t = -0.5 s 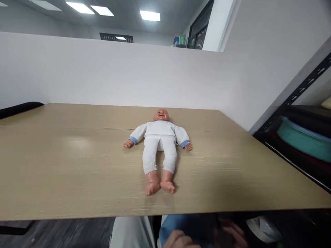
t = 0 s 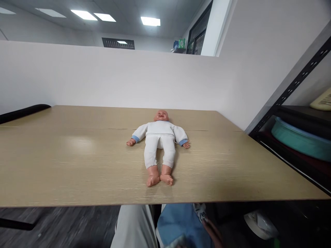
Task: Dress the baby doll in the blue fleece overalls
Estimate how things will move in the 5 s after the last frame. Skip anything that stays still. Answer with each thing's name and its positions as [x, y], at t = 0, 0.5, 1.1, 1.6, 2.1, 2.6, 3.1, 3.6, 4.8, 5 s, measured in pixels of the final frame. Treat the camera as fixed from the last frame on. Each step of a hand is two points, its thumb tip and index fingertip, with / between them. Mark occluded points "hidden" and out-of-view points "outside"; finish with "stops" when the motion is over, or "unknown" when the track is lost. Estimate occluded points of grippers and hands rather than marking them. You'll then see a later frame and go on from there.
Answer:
blue fleece overalls: [186, 218] [186, 210] [167, 148] [161, 126] [160, 133] [165, 131] [167, 133] [173, 132] [170, 122] [172, 122]

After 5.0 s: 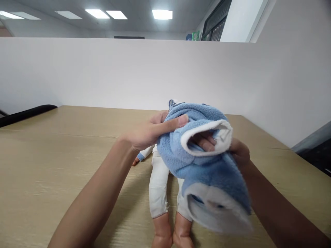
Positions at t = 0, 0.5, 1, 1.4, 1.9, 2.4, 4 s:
blue fleece overalls: [203, 160] [196, 156] [193, 185] [184, 227] [178, 218] [178, 203] [171, 231]
left hand: [194, 118]/[184, 138] [205, 126]/[194, 137] [183, 198]/[196, 171] [178, 218]/[175, 200] [167, 200]/[168, 195] [164, 197]/[167, 184] [155, 228]/[153, 198]
right hand: [219, 141]/[209, 150] [219, 165]/[210, 161] [193, 201]/[179, 168] [180, 212]/[183, 212] [179, 205]/[176, 202] [182, 193]/[185, 196] [176, 232]/[170, 209]

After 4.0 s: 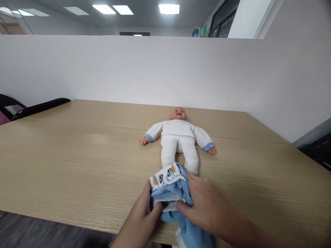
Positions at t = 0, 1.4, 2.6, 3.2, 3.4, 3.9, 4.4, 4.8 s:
blue fleece overalls: [177, 200] [179, 179] [193, 182] [194, 184] [195, 186] [196, 185] [197, 183] [196, 179]
left hand: [164, 196]/[160, 177] [164, 172]/[166, 157] [194, 178]/[198, 164] [191, 173]/[193, 174] [195, 174]/[196, 173] [186, 185]/[194, 182] [177, 195]/[187, 189] [184, 186]/[191, 181]
right hand: [181, 200]/[176, 185] [183, 182]/[178, 170] [202, 170]/[193, 168] [210, 186]/[190, 177] [217, 214]/[192, 195] [214, 193]/[195, 189] [217, 186]/[197, 181] [237, 202]/[214, 199]

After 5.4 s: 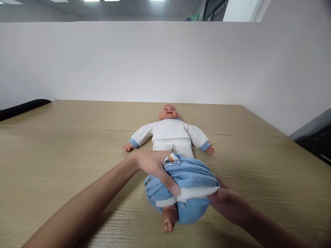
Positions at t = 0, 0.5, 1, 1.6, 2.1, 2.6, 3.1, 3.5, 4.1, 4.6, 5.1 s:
blue fleece overalls: [185, 186] [185, 187] [186, 190] [184, 204] [185, 203] [183, 188] [175, 184] [174, 179] [173, 180] [169, 178] [170, 177]
left hand: [170, 201]/[182, 188] [183, 198]/[190, 192] [188, 180]/[192, 172] [178, 209]/[188, 177] [184, 206]/[192, 173] [180, 195]/[185, 181] [167, 193]/[169, 169] [160, 169]/[165, 163] [155, 172]/[162, 165] [153, 154]/[159, 148] [152, 152]/[151, 153]
right hand: [206, 198]/[193, 186] [194, 186]/[190, 175] [200, 181]/[198, 176] [201, 217]/[200, 203] [200, 207]/[203, 195] [205, 193]/[200, 181] [201, 176]/[198, 175] [193, 155]/[183, 154] [192, 154]/[180, 152] [189, 156]/[182, 152] [190, 157]/[189, 157]

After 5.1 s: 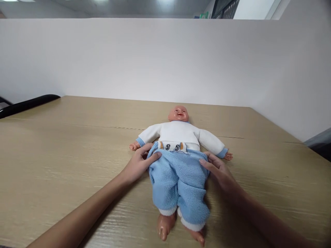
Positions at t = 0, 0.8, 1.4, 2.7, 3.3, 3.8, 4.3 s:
blue fleece overalls: [179, 179] [176, 177] [176, 176] [178, 176] [182, 171] [182, 169] [179, 172]
left hand: [161, 152]/[159, 153] [166, 140]/[164, 144] [164, 141]/[163, 143] [156, 152]/[155, 153] [156, 142]/[158, 144] [157, 146]/[159, 145] [159, 144]/[162, 141]
right hand: [200, 159]/[198, 159] [194, 150]/[195, 153] [197, 146]/[193, 149] [200, 155]/[194, 151] [201, 146]/[193, 143] [200, 149]/[196, 148] [197, 149]/[194, 148]

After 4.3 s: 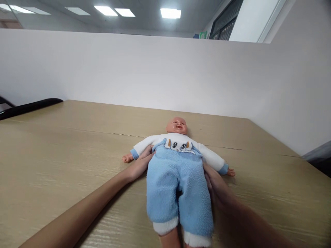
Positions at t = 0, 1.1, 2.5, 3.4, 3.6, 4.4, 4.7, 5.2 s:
baby doll in white outfit: [177, 158] [176, 153] [177, 156] [176, 163] [176, 163] [179, 166] stops
blue fleece overalls: [179, 183] [175, 177] [174, 182] [173, 188] [173, 189] [175, 186] [176, 184] [174, 186]
left hand: [159, 152]/[162, 150] [156, 156]/[158, 151] [156, 152]/[149, 157] [157, 147]/[156, 152] [155, 146]/[155, 150] [152, 148]/[153, 146] [154, 152]/[155, 151] [149, 156]/[152, 152]
right hand: [197, 159]/[194, 158] [202, 162]/[197, 161] [205, 154]/[193, 153] [197, 158]/[196, 160] [201, 150]/[200, 155] [151, 143]/[146, 142] [154, 137]/[150, 133] [165, 136]/[155, 134]

